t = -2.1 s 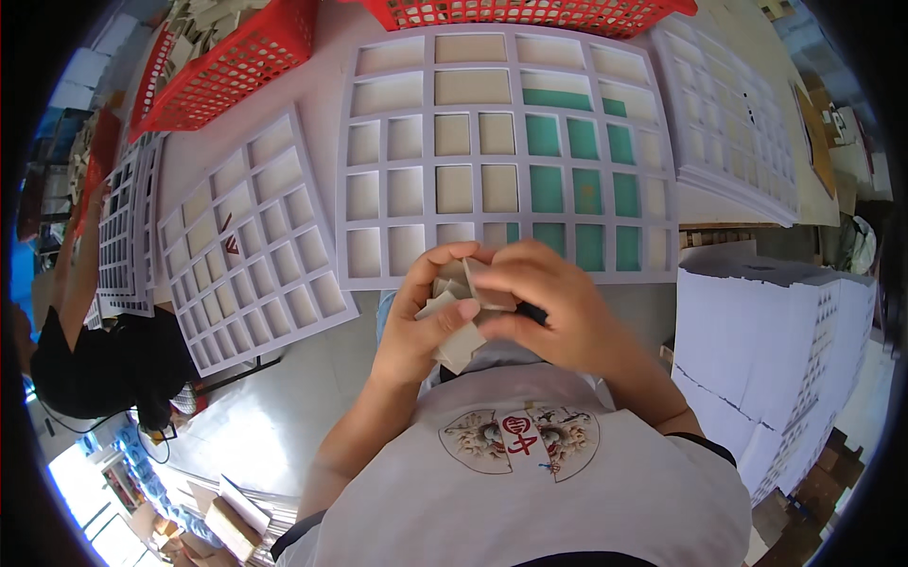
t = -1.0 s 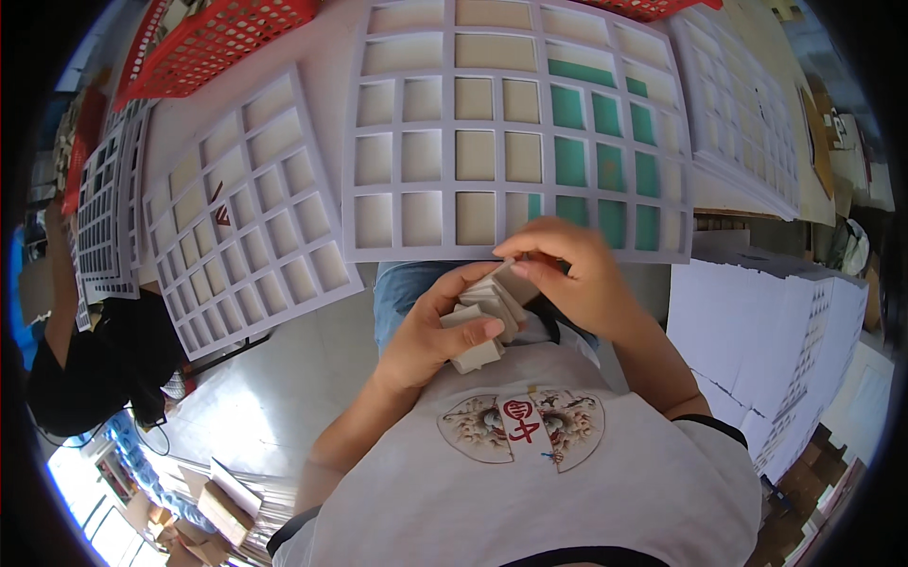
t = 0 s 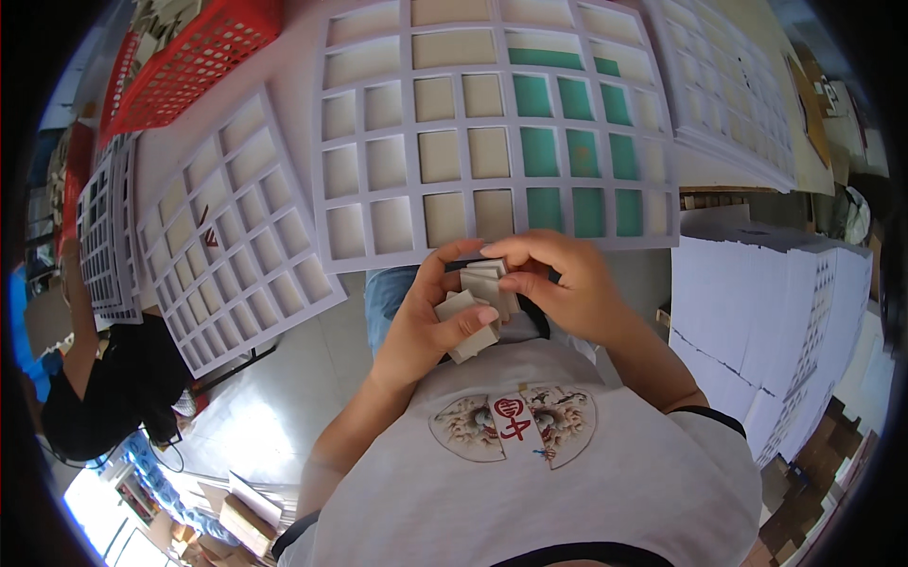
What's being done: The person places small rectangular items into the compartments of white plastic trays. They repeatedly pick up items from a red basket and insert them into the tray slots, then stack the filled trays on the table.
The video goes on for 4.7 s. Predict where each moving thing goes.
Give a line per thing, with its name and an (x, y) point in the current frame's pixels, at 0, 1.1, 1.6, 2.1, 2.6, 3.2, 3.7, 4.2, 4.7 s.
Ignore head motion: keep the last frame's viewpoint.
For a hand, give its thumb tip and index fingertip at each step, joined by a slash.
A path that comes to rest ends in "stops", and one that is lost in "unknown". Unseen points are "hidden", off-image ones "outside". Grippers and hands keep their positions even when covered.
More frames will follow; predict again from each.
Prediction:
white grid tray with red logo: (227, 238) (227, 238) (227, 238) (227, 238) (227, 238) (227, 238) (227, 238) (227, 238) (211, 222)
bunch of beige cardboard pieces: (472, 309) (489, 301) (519, 307) (516, 310) (520, 305) (516, 321) (325, 254) (225, 373) (194, 431)
beige cardboard piece: (487, 269) (543, 215) stops
beige cardboard piece: hidden (522, 261) (584, 214) stops
beige cardboard piece: hidden hidden hidden (559, 264) (622, 216) stops
beige cardboard piece: hidden hidden hidden hidden hidden (640, 205) (653, 217) (653, 234) (653, 234)
left hand: (494, 306)/(477, 246) (513, 295)/(506, 244) (540, 313)/(536, 270) (546, 318)/(540, 262) (528, 317)/(531, 268) (535, 338)/(538, 292) (315, 245)/(301, 197) (209, 374)/(205, 370) (192, 436)/(179, 434)
right hand: (508, 282)/(491, 253) (550, 267)/(541, 245) (606, 206)/(595, 192) (591, 253)/(587, 233) (643, 216)/(633, 199) (645, 214)/(641, 189) (673, 219)/(665, 206) (375, 340)/(378, 291) (336, 312)/(319, 284)

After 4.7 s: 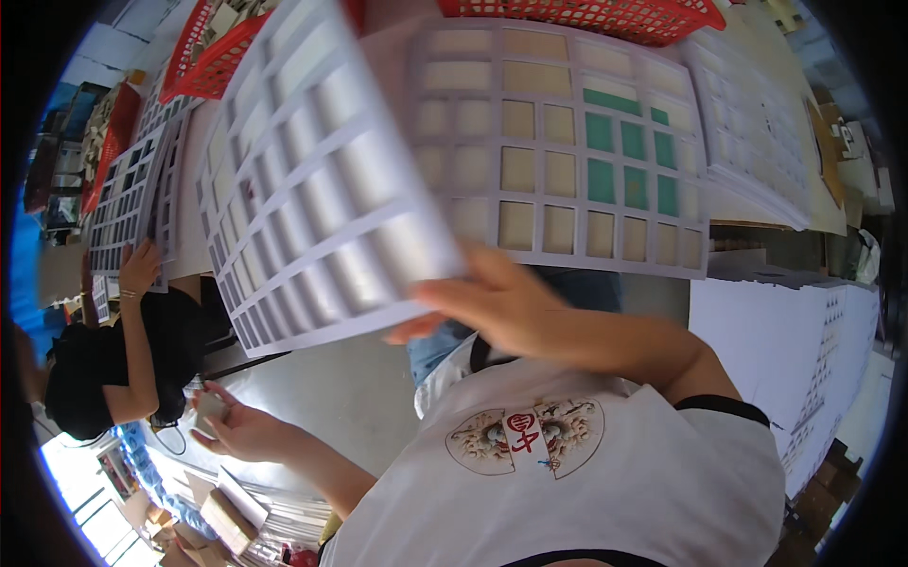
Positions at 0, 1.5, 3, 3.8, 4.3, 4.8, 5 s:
white grid tray with red logo: (291, 191) (567, 138) stops
bunch of beige cardboard pieces: (211, 412) (503, 309) (531, 294) hidden hidden hidden hidden
left hand: (209, 416)/(194, 414) (505, 312)/(505, 281) (532, 295)/(543, 263) (504, 4)/outside outside outside outside
right hand: (423, 289)/(398, 267) (547, 242)/(533, 226) (586, 219)/(584, 207) (610, 224)/(605, 208) (606, 293)/(604, 253) (597, 277)/(590, 250) (597, 280)/(590, 254)

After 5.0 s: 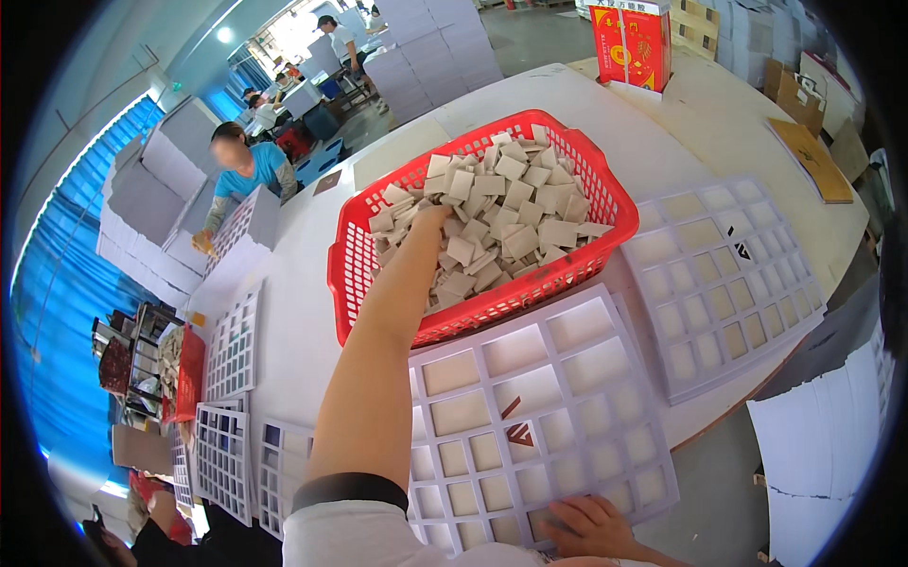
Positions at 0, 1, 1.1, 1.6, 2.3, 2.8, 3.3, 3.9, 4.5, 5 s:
handful of beige cardboard pieces: (440, 210) (460, 424) (459, 443) (495, 541) outside outside outside outside outside outside
beige cardboard piece: hidden (499, 498) (503, 507) (583, 501) (575, 521) stops
beige cardboard piece: hidden hidden hidden hidden (544, 564) (544, 550) (621, 496) (614, 510) stops
left hand: (447, 205)/(442, 214) (442, 427)/(449, 380) (442, 445)/(442, 405) (480, 552)/(484, 505) outside/(560, 554) outside/(552, 560) outside outside outside/(550, 564) outside/(540, 553)
right hand: (559, 543)/(547, 528) (496, 484)/(499, 435) (501, 507)/(496, 468) (593, 497)/(592, 487) (559, 563)/(549, 544) outside/(535, 566) (637, 490)/(633, 480) (589, 563)/(587, 541) (675, 472)/(674, 461) (672, 480)/(666, 472)

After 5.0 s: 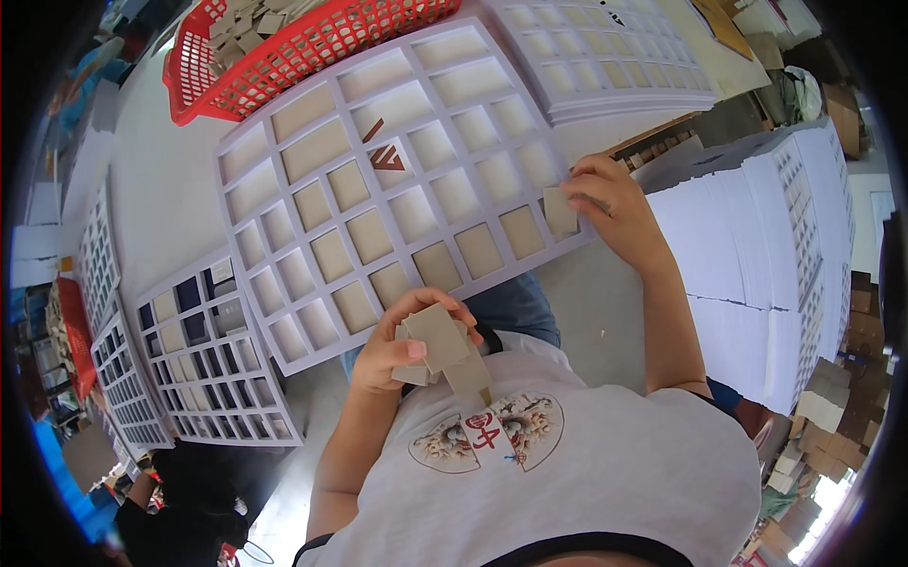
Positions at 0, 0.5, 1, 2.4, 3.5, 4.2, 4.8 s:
handful of beige cardboard pieces: (440, 347) (442, 345) (235, 424) (416, 384) (395, 385) (402, 383) (418, 392)
beige cardboard piece: (560, 210) (562, 218) (522, 254) hidden hidden hidden hidden
beige cardboard piece: hidden hidden hidden hidden (408, 411) (405, 297) (406, 294)
left hand: (419, 353)/(450, 304) (425, 348)/(454, 298) (221, 446)/(211, 402) (406, 385)/(436, 332) (373, 377)/(415, 341) (379, 385)/(431, 342) (428, 394)/(445, 338)
right hand: (580, 201)/(570, 186) (582, 210)/(569, 196) (402, 363)/(369, 336) (437, 357)/(404, 320) (446, 423)/(419, 404) (429, 307)/(412, 294) (451, 388)/(398, 360)

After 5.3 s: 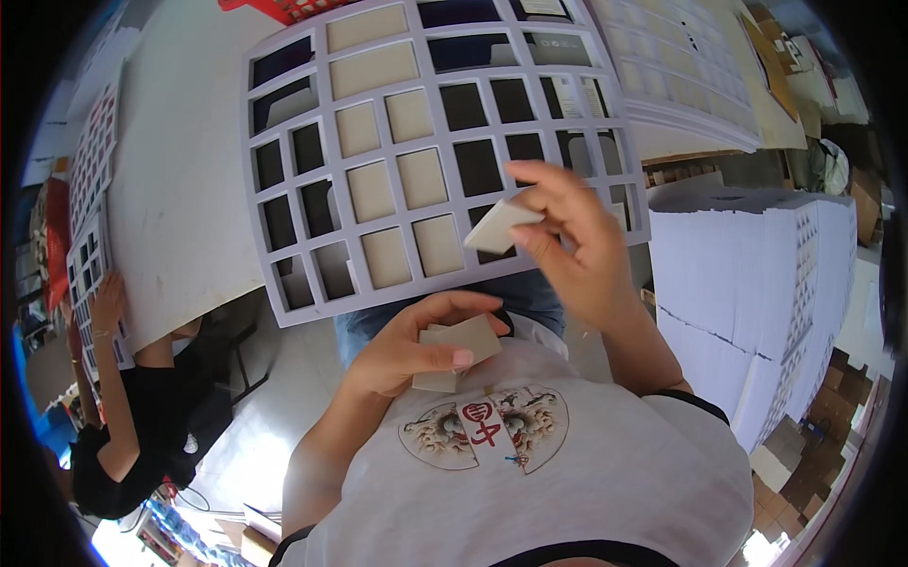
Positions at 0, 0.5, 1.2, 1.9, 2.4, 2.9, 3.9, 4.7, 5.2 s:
handful of beige cardboard pieces: (454, 352) (460, 335) (464, 354) (485, 337) (487, 346) (502, 364) (503, 316) (492, 315) (500, 323)
beige cardboard piece: hidden hidden (499, 310) (540, 224) stops
beige cardboard piece: hidden hidden hidden hidden (504, 333) (597, 200) (592, 218) stops
beige cardboard piece: hidden hidden hidden hidden hidden hidden (538, 310) (634, 196) (621, 209)
left hand: (475, 360)/(493, 305) (470, 345)/(478, 313) (489, 344)/(491, 319) (492, 336)/(506, 290) (500, 339)/(490, 307) (506, 376)/(529, 325) (504, 329)/(501, 289) (498, 327)/(499, 295) (498, 325)/(506, 290)
right hand: (516, 242)/(500, 195) (522, 231)/(497, 210) (516, 313)/(505, 275) (558, 252)/(549, 235) (510, 359)/(495, 319) (617, 202)/(607, 177) (534, 345)/(527, 284) (650, 192)/(643, 178) (633, 228)/(633, 200)

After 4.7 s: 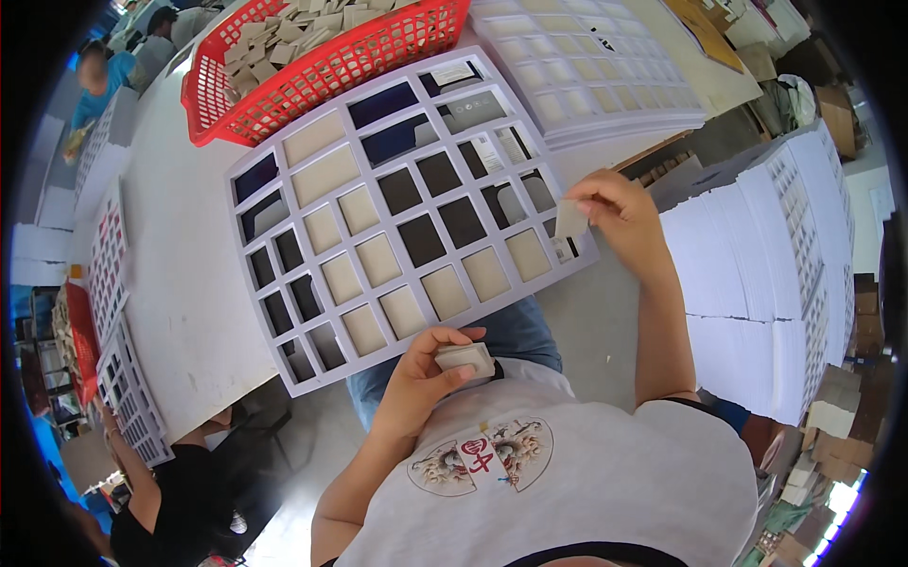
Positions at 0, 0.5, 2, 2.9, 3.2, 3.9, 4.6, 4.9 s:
white grid tray with dark slots: (390, 220) (390, 220) (364, 175) (375, 170) (368, 80) (627, 33) (591, 53) (627, 41)
stack of white grid trays: (589, 68) (589, 68) (589, 68) (589, 68) (589, 68) (589, 68) (608, 54) (639, 30)
left hand: (472, 371)/(467, 342) (464, 368)/(469, 337) (203, 323)/(220, 293) (178, 290)/(189, 246) (182, 235)/(180, 228) outside/(527, 33) (474, 12)/(503, 29) outside
right hand: (585, 208)/(573, 199) (580, 247)/(571, 222) (592, 183)/(578, 147) (517, 149)/(484, 108) (600, 91)/(577, 67) (717, 40)/(698, 51) (662, 27)/(641, 42) (713, 42)/(690, 45)

